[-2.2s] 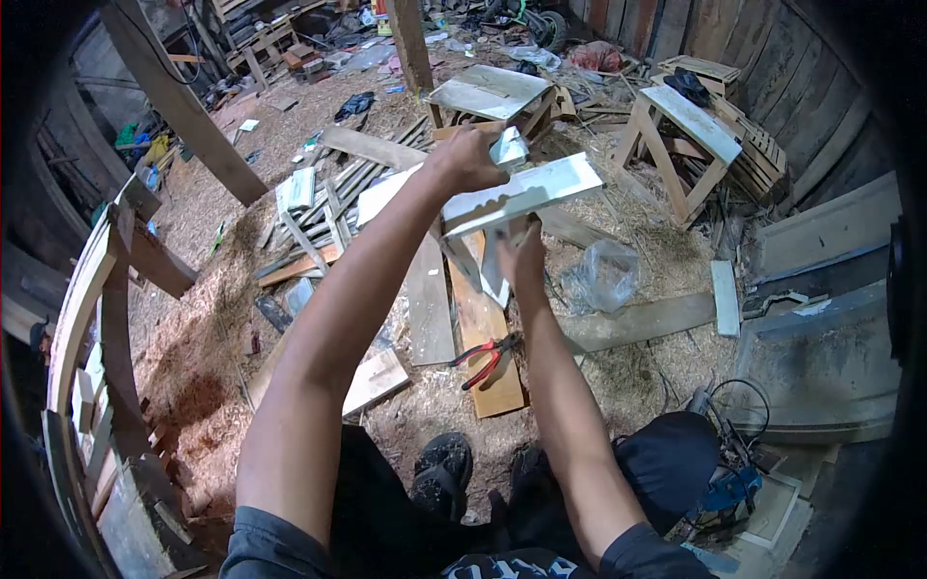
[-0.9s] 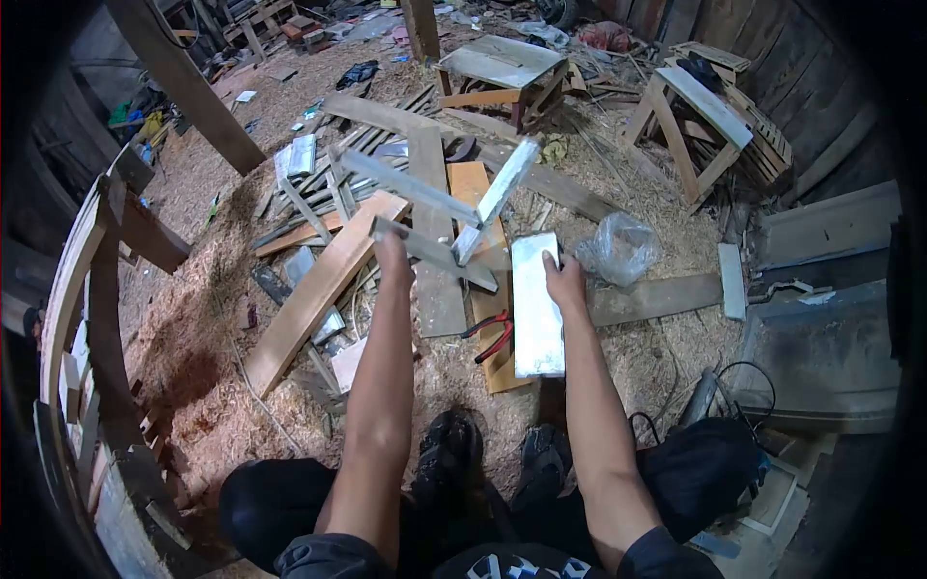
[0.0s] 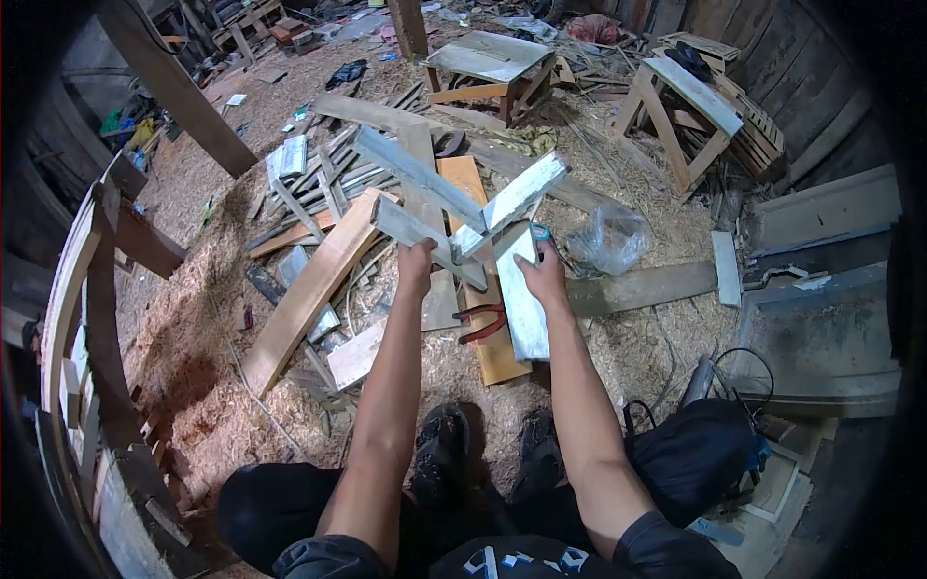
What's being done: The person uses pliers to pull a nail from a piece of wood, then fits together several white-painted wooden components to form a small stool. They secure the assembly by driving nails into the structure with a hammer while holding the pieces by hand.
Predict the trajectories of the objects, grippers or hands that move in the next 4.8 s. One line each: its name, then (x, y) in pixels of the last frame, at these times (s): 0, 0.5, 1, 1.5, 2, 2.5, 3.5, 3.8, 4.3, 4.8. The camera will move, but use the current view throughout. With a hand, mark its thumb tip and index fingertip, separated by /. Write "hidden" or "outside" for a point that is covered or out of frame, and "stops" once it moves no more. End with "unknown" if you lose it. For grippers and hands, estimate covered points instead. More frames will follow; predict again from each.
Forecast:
short white-painted plank: (524, 297) (546, 251) (539, 231) (537, 233) (531, 237) (534, 234) (532, 152) (531, 148) (542, 149) (547, 153)
left hand: (434, 242)/(424, 229) (426, 243)/(417, 230) (425, 243)/(415, 229) (431, 249)/(419, 235) (435, 246)/(420, 230) (437, 244)/(416, 224) (447, 257)/(433, 239) (446, 258)/(433, 241) (452, 256)/(438, 237) (455, 255)/(439, 233)
right hand: (516, 255)/(532, 240) (549, 225)/(566, 217) (535, 242)/(559, 233) (529, 261)/(538, 257) (528, 271)/(536, 262) (528, 267)/(534, 263) (496, 163)/(496, 167) (490, 166)/(491, 168) (501, 165)/(503, 164) (510, 168)/(510, 164)

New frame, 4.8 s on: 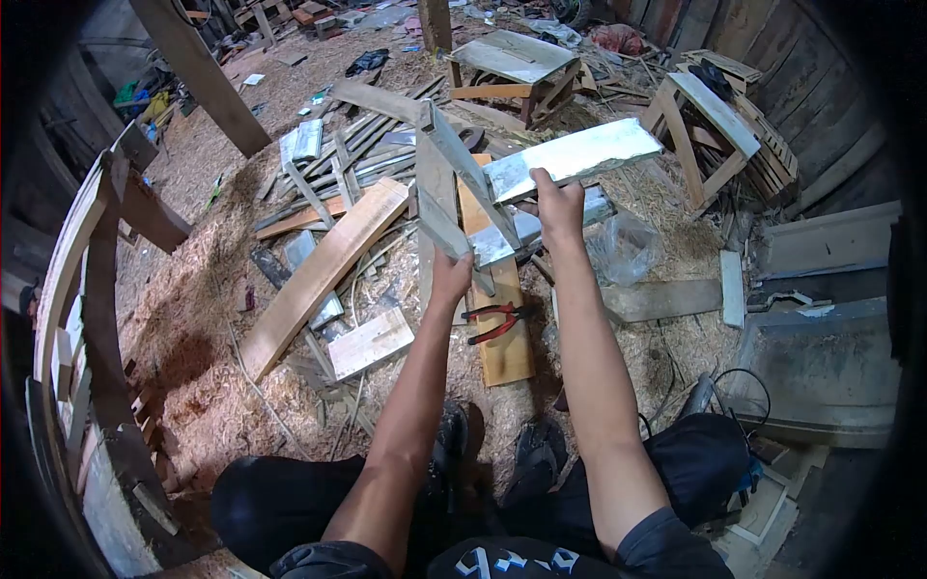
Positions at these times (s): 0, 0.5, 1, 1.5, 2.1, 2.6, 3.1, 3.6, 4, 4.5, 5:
right hand: (534, 169)/(533, 165) (533, 170)/(534, 166) (519, 167)/(526, 164) (509, 171)/(511, 169) (512, 170)/(515, 168) (514, 169)/(517, 168) (515, 171)/(516, 171) (515, 171)/(516, 170) (515, 171)/(517, 169) (520, 175)/(520, 172) (525, 180)/(529, 177)

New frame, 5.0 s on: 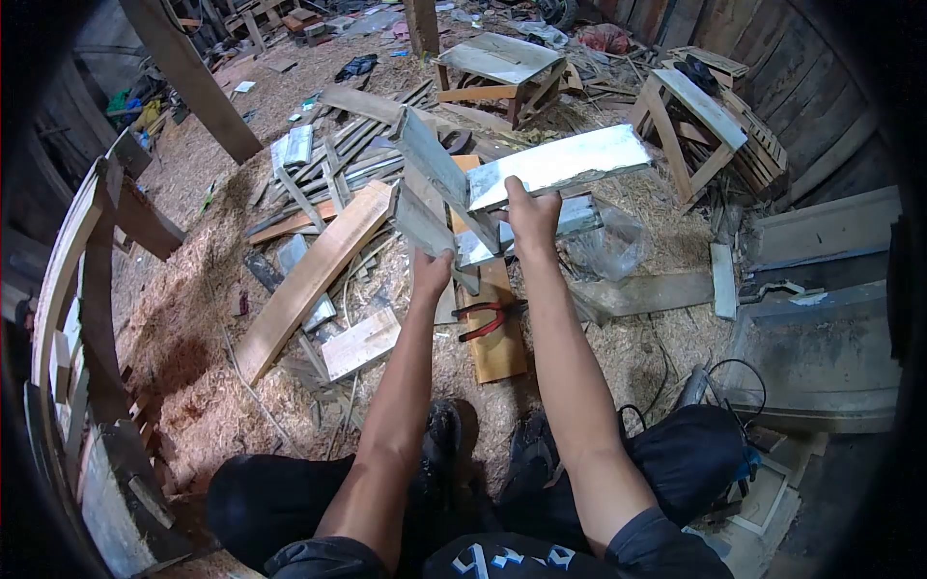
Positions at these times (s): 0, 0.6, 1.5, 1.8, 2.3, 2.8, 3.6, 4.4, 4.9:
white-painted wooden stool frame: (462, 211) (461, 211) (409, 128) (414, 152) (429, 156) (434, 156) (434, 160) (400, 126) (402, 102)
short white-painted plank: (558, 165) (557, 168) (475, 158) (462, 197) (467, 225) (470, 227) (483, 226) (498, 223) (493, 163)
left hand: (449, 250)/(440, 233) (450, 250)/(444, 236) (379, 88)/(388, 48) (416, 119)/(413, 87) (417, 128)/(445, 87) (429, 130)/(456, 90) (423, 166)/(424, 125) (361, 115)/(358, 116) (368, 113)/(372, 120)
right hand: (509, 177)/(513, 175) (512, 179)/(517, 174) (493, 152)/(480, 148) (478, 188)/(467, 180) (480, 194)/(505, 198) (476, 199)/(523, 173) (501, 197)/(542, 163) (515, 206)/(529, 206) (495, 129)/(505, 118)

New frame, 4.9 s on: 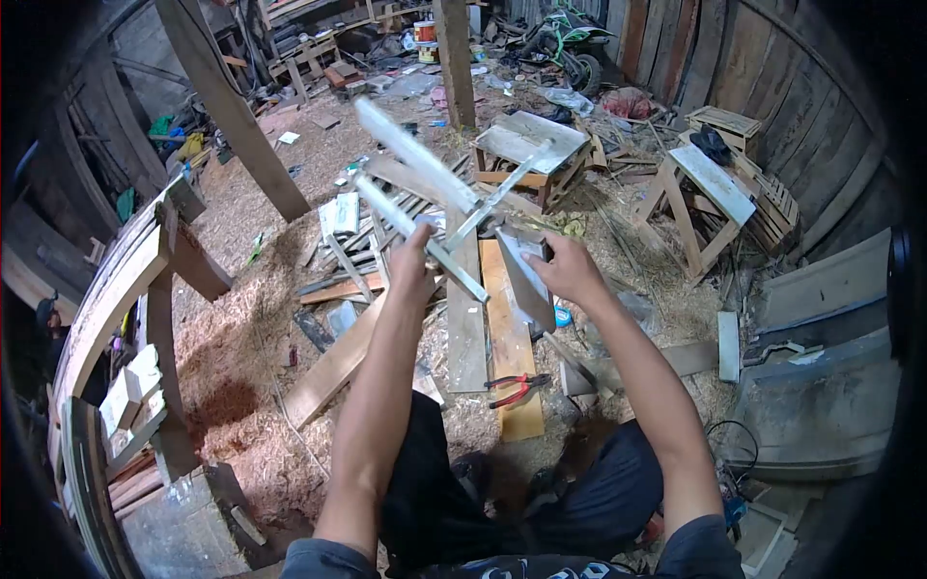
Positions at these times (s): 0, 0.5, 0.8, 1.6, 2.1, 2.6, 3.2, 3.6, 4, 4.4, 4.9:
white-painted wooden stool frame: (453, 217) (490, 202) (506, 210) (508, 230) (514, 231) (499, 225) (479, 226) (496, 228) (503, 209) (508, 214) (537, 218)
short white-painted plank: (526, 281) (563, 283) (575, 304) (645, 293) (636, 280) (549, 287) (532, 335) (556, 304) (702, 181) (661, 198) (657, 215)
left hand: (426, 227)/(429, 230) (454, 217)/(464, 222) (474, 222)/(480, 225) (471, 233)/(466, 219) (471, 238)/(467, 222) (458, 232)/(453, 217) (446, 234)/(437, 222) (469, 246)/(454, 220) (503, 255)/(489, 227) (524, 268)/(518, 251) (526, 274)/(512, 231)
right hand: (528, 254)/(536, 241) (575, 249)/(577, 244) (565, 253)/(580, 250) (597, 248)/(598, 242) (586, 250)/(581, 241) (546, 289)/(546, 280) (510, 373)/(520, 357) (559, 297)/(557, 299) (635, 202)/(634, 202) (598, 223)/(598, 218) (611, 230)/(609, 224)

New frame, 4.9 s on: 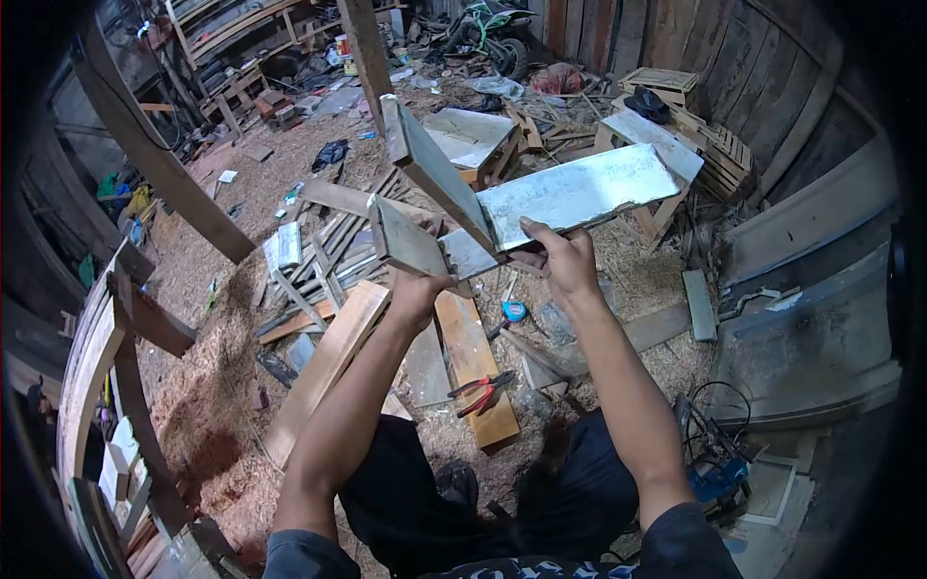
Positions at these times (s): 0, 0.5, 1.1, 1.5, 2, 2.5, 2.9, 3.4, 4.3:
white-painted wooden stool frame: (456, 221) (470, 231) (453, 226) (428, 232) (409, 234) (418, 229) (447, 226) (438, 228) (450, 234)
short white-painted plank: (579, 195) (573, 202) (579, 201) (584, 205) (585, 223) (580, 227) (561, 300) (605, 245) (628, 185)
left hand: (454, 283)/(434, 240) (451, 282)/(431, 233) (446, 285)/(437, 253) (443, 284)/(438, 260) (430, 276)/(426, 253) (422, 274)/(418, 262) (427, 278)/(422, 257) stops
right hand: (530, 222)/(528, 216) (532, 222)/(530, 220) (520, 229)/(520, 221) (507, 238)/(510, 227) (503, 253)/(504, 240) (505, 255)/(507, 239) (531, 236)/(532, 221) (519, 240)/(525, 230) (667, 194)/(597, 181)

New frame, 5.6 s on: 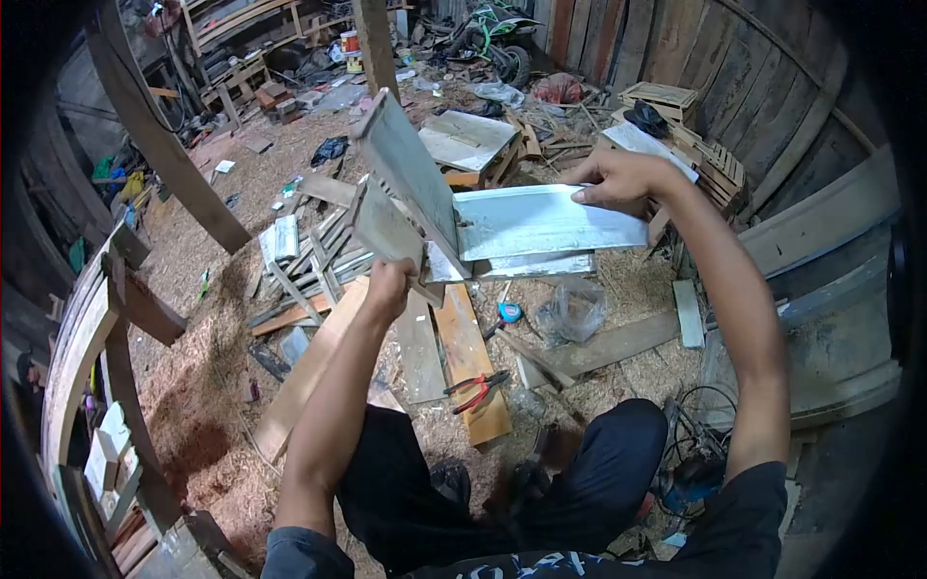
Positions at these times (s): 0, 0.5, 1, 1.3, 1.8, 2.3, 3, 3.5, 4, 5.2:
white-painted wooden stool frame: (432, 229) (415, 273) (428, 275) (449, 287) (461, 289) (436, 253) (432, 277) (439, 282) (435, 287) (450, 284)
short white-painted plank: (550, 221) (498, 282) (506, 277) (511, 285) (549, 290) (474, 310) (463, 321) (467, 336) (469, 340) (476, 342)
left hand: (410, 263)/(411, 251) (376, 275)/(386, 271) (389, 276)/(398, 269) (403, 278)/(408, 267) (417, 273)/(419, 270) (416, 232)/(407, 217) (426, 266)/(418, 239) (430, 269)/(429, 238) (428, 268)/(431, 227) (465, 312)/(466, 303)
right hand: (577, 202)/(556, 187) (528, 332)/(523, 246) (519, 314)/(524, 247) (502, 314)/(503, 256) (509, 306)/(519, 268) (459, 294)/(463, 263) (450, 313)/(454, 300) (472, 348)/(484, 343) (494, 303)/(462, 282) (510, 372)/(502, 360)

